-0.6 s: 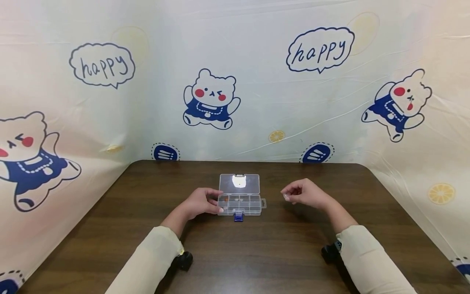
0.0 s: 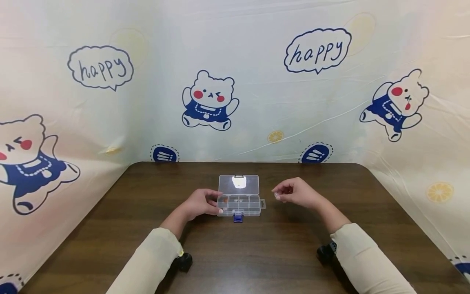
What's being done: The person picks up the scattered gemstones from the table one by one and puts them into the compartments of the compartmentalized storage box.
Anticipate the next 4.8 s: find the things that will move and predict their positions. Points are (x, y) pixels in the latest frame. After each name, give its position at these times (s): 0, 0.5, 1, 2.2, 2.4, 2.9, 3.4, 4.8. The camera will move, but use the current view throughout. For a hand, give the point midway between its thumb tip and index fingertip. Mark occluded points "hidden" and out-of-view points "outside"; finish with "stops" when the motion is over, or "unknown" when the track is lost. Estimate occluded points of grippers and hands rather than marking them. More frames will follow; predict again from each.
white translucent gemstone: (278, 196) (269, 195) (260, 194) (245, 199) (244, 202) (245, 205) (245, 207) (242, 208)
right hand: (268, 197) (260, 195) (252, 195) (236, 200) (236, 203) (237, 206) (238, 207) (247, 198)

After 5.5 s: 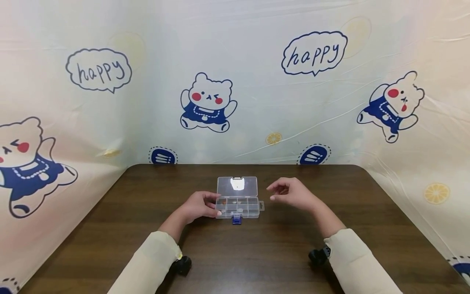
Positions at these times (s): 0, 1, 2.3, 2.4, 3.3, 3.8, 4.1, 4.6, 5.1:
right hand: (263, 195) (285, 194) (284, 194) (283, 195) (283, 197) (284, 196) (283, 195) (280, 195) (275, 196)

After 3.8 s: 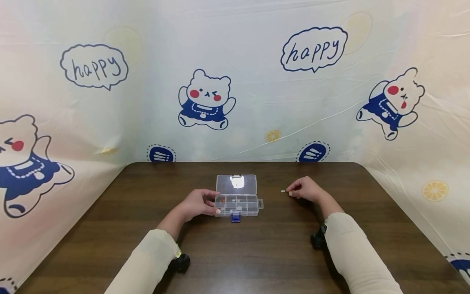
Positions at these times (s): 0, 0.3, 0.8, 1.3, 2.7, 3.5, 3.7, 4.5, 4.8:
yellow gemstone: (290, 193) (290, 192) (287, 192) (283, 193) (263, 190) (253, 192) (253, 191) (254, 196) (255, 197)
right hand: (283, 194) (282, 193) (279, 192) (274, 194) (254, 191) (245, 192) (245, 193) (247, 196) (247, 197)

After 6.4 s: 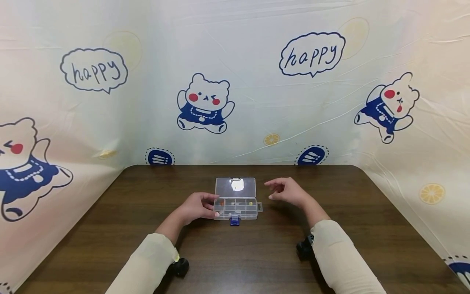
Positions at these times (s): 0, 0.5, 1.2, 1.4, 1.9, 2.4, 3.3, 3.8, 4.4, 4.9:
pale green gemstone: hidden hidden (281, 193) (281, 193) (281, 194) (280, 193) (270, 193) (263, 195) (258, 199) (255, 199)
right hand: (261, 192) (267, 190) (272, 193) (274, 193) (274, 195) (273, 193) (263, 193) (257, 197) (252, 201) (248, 201)

